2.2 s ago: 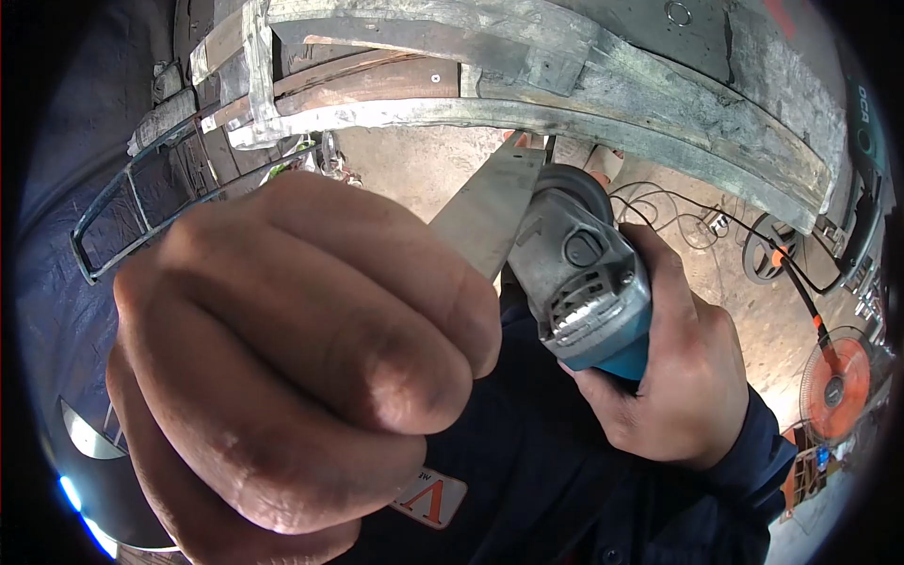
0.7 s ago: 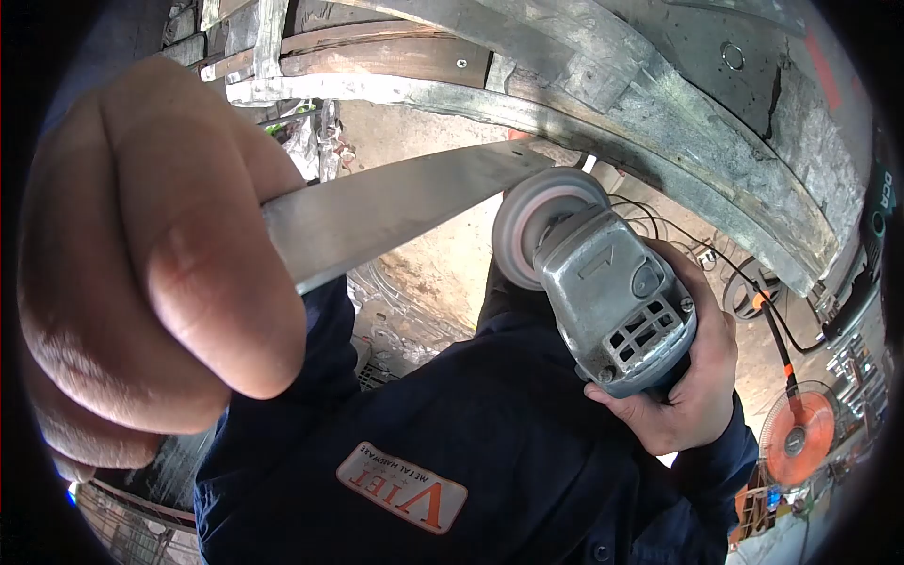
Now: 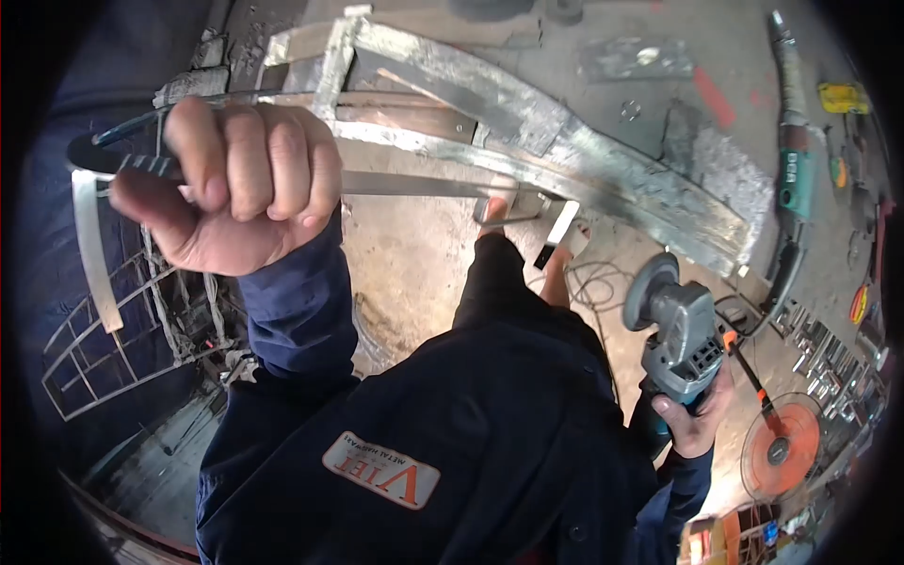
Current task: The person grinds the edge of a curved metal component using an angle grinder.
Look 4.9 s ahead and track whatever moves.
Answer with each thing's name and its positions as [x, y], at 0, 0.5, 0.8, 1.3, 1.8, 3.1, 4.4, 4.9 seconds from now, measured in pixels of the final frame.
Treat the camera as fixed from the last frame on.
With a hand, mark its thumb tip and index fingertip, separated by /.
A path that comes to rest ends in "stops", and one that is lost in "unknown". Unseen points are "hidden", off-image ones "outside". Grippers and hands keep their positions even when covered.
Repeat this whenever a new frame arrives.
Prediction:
teal and silver angle grinder: [678, 353] [717, 445] [678, 481] [622, 474] [661, 502] [760, 429] [703, 210] [663, 173]
curved metal strip with loop handle: [403, 185] outside [139, 499] hidden [764, 181] [491, 103] [439, 131] [497, 139]
right hand: [654, 401]/[695, 330] [713, 462]/[736, 423] [690, 497]/[716, 469] [634, 482]/[662, 457] [677, 511]/[689, 493] [764, 434]/[784, 412] [673, 178]/[693, 150] [631, 136]/[650, 117]

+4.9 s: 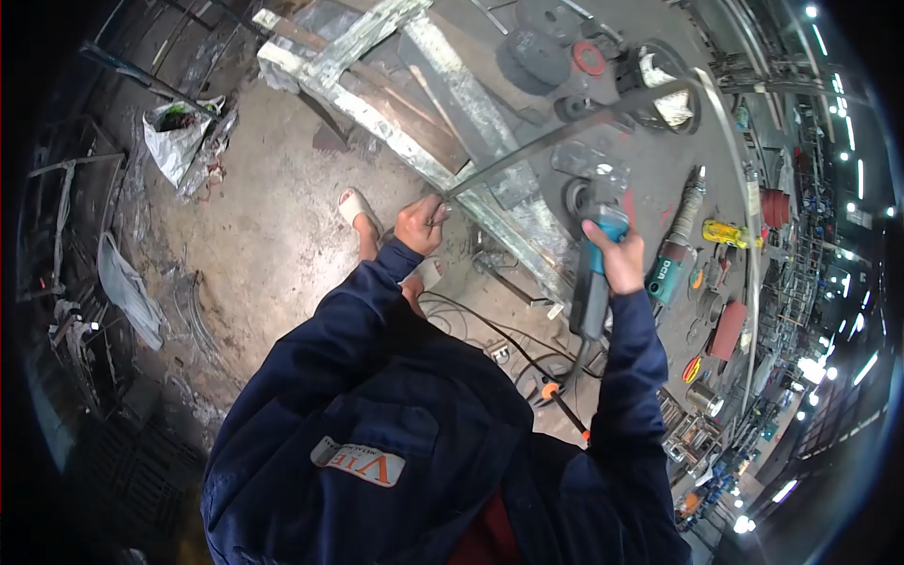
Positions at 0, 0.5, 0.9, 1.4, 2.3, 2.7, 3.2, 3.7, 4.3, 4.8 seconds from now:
teal and silver angle grinder: [597, 254] [529, 284] [502, 262] [499, 258] [500, 262] [507, 263] [511, 273] [510, 262] [513, 269] [517, 267]
curved metal strip with loop handle: [473, 179] [494, 211] [487, 217] stops
right hand: [590, 225]/[601, 216] [513, 317]/[534, 258] [489, 303]/[510, 239] [490, 306]/[509, 234] [490, 308]/[513, 248] [496, 314]/[519, 249] [502, 319]/[524, 253] [492, 298]/[527, 253] [496, 301]/[533, 260] [493, 307]/[532, 264]

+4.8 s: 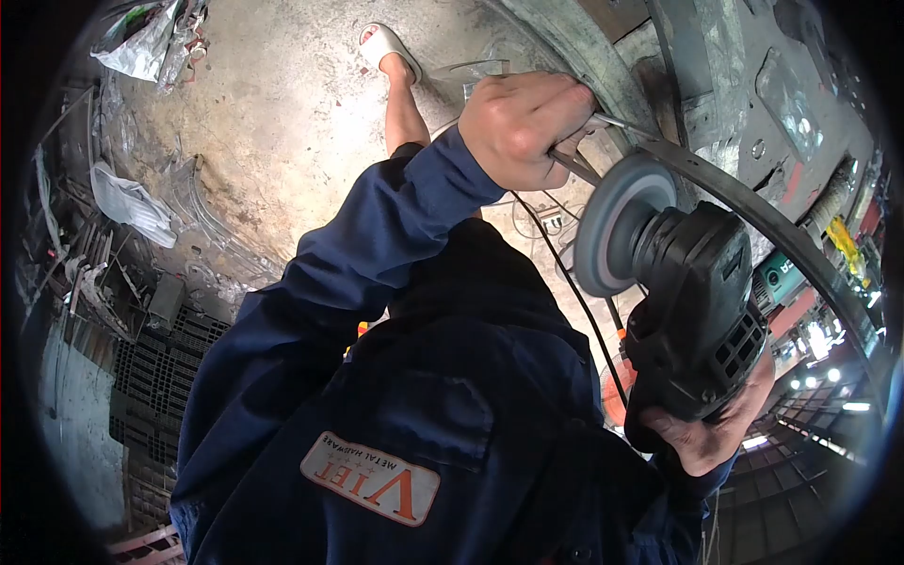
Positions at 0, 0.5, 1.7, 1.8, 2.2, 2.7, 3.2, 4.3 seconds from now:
teal and silver angle grinder: [694, 314] [694, 315] [696, 310] [698, 307] [698, 309] [692, 354] [700, 327] [698, 307]
curved metal strip with loop handle: [650, 144] [651, 140] [649, 141] [646, 139] [654, 145] [665, 144] [684, 153] [652, 136]
right hand: [636, 424]/[706, 289] [646, 411]/[732, 286] [645, 419]/[733, 286] [656, 423]/[738, 284] [663, 422]/[730, 286] [643, 436]/[726, 314] [643, 425]/[713, 294] [647, 390]/[723, 280]

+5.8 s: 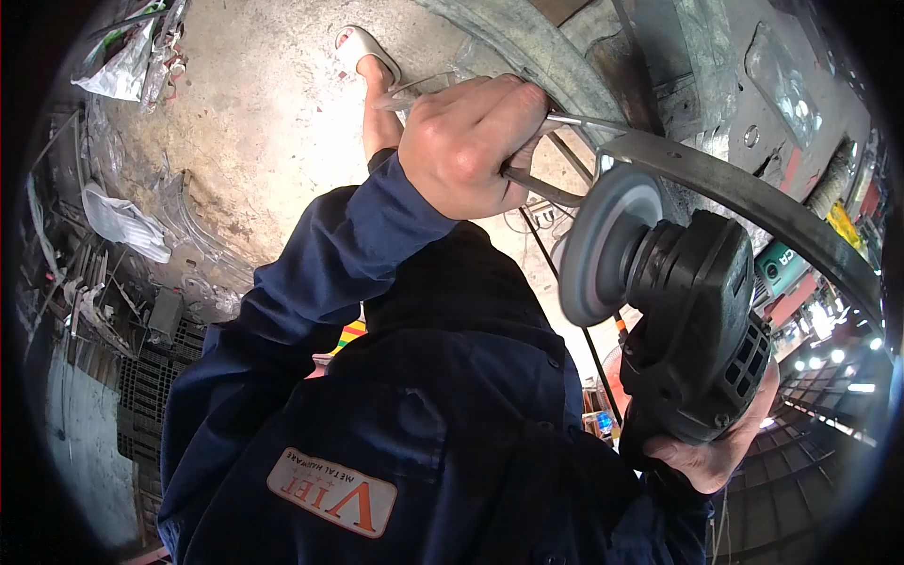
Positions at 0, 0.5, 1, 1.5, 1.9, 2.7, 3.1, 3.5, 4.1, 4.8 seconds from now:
teal and silver angle grinder: [689, 328] [675, 370] [668, 340] [671, 388] [684, 481] [590, 508] [497, 538] [528, 527] [644, 487] [682, 474]
curved metal strip with loop handle: [626, 144] [602, 135] [594, 138] [597, 132] [660, 91] hidden hidden hidden outside [781, 17]
left hand: [515, 135]/[524, 122] [511, 133]/[527, 123] [510, 129]/[523, 116] [517, 127]/[524, 120] [537, 161]/[498, 166] unknown
right hand: [648, 457]/[730, 299] [655, 473]/[696, 313] [685, 436]/[671, 286] [659, 482]/[670, 345] [677, 512]/[699, 447] [605, 522]/[634, 492] [506, 551]/[533, 529] [536, 542]/[566, 516] [648, 503]/[676, 469] [689, 491]/[716, 453]

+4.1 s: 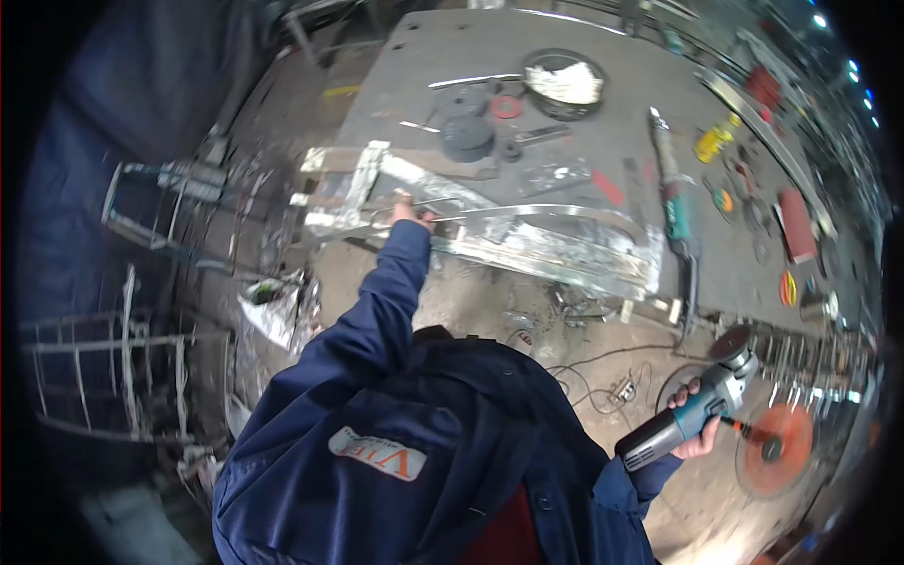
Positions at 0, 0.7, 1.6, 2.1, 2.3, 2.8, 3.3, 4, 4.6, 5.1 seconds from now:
teal and silver angle grinder: [695, 412] [704, 364] [540, 320] [521, 263] [528, 228] [527, 297] [464, 258] [455, 209] [459, 214] [454, 220]
curved metal strip with loop handle: [452, 215] [466, 196] [434, 188] [444, 182] [443, 177] [446, 198] [453, 204] [452, 214] stops
left hand: [406, 194]/[408, 201] [426, 160]/[431, 177] [400, 190]/[397, 159] [379, 183]/[364, 183] [378, 178]/[362, 177] [388, 199]/[373, 199] [402, 203]/[415, 177] [405, 206]/[426, 186] stops
right hand: [716, 421]/[714, 376] [726, 365]/[715, 324] [543, 314]/[566, 302] [509, 241]/[547, 231] [513, 211]/[550, 205] [511, 289]/[546, 274] [425, 274]/[497, 255] [419, 209]/[480, 214] [419, 205]/[482, 226] [417, 215]/[476, 230]

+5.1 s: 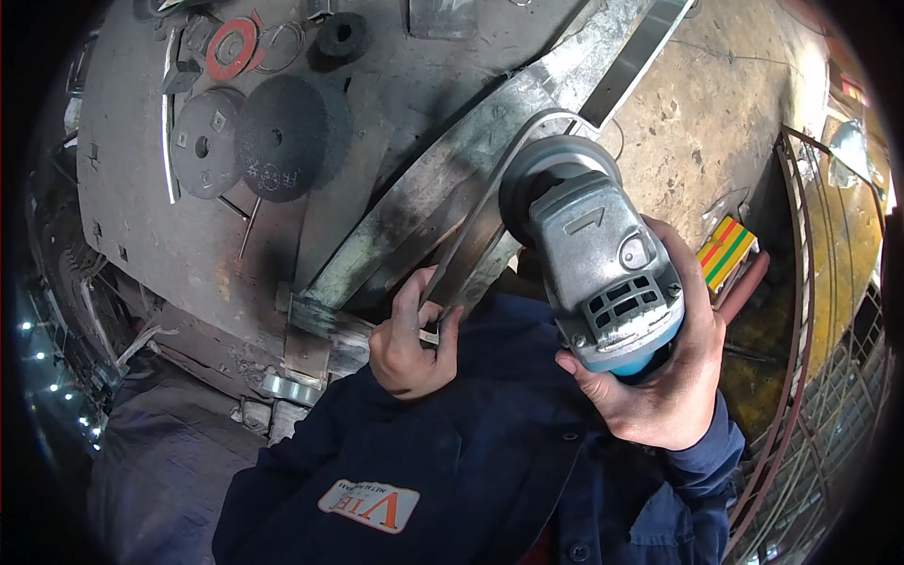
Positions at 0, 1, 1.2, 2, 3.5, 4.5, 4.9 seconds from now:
teal and silver angle grinder: [603, 271] [605, 265] [603, 277] [606, 259] [596, 281] [607, 314] [615, 248]
curved metal strip with loop handle: [489, 219] [482, 214] [485, 221] [477, 212] [479, 216] [510, 194] [491, 215]
left hand: [456, 310]/[418, 261] [453, 309]/[424, 270] [453, 310]/[423, 271] [455, 309]/[423, 271] [454, 311]/[424, 273] [449, 312]/[431, 279] [444, 312]/[418, 269]
right hand: [577, 362]/[645, 227] [579, 363]/[654, 216] [583, 365]/[647, 230] [578, 361]/[647, 216] [585, 354]/[637, 226] [597, 373]/[645, 261] [594, 335]/[641, 206]

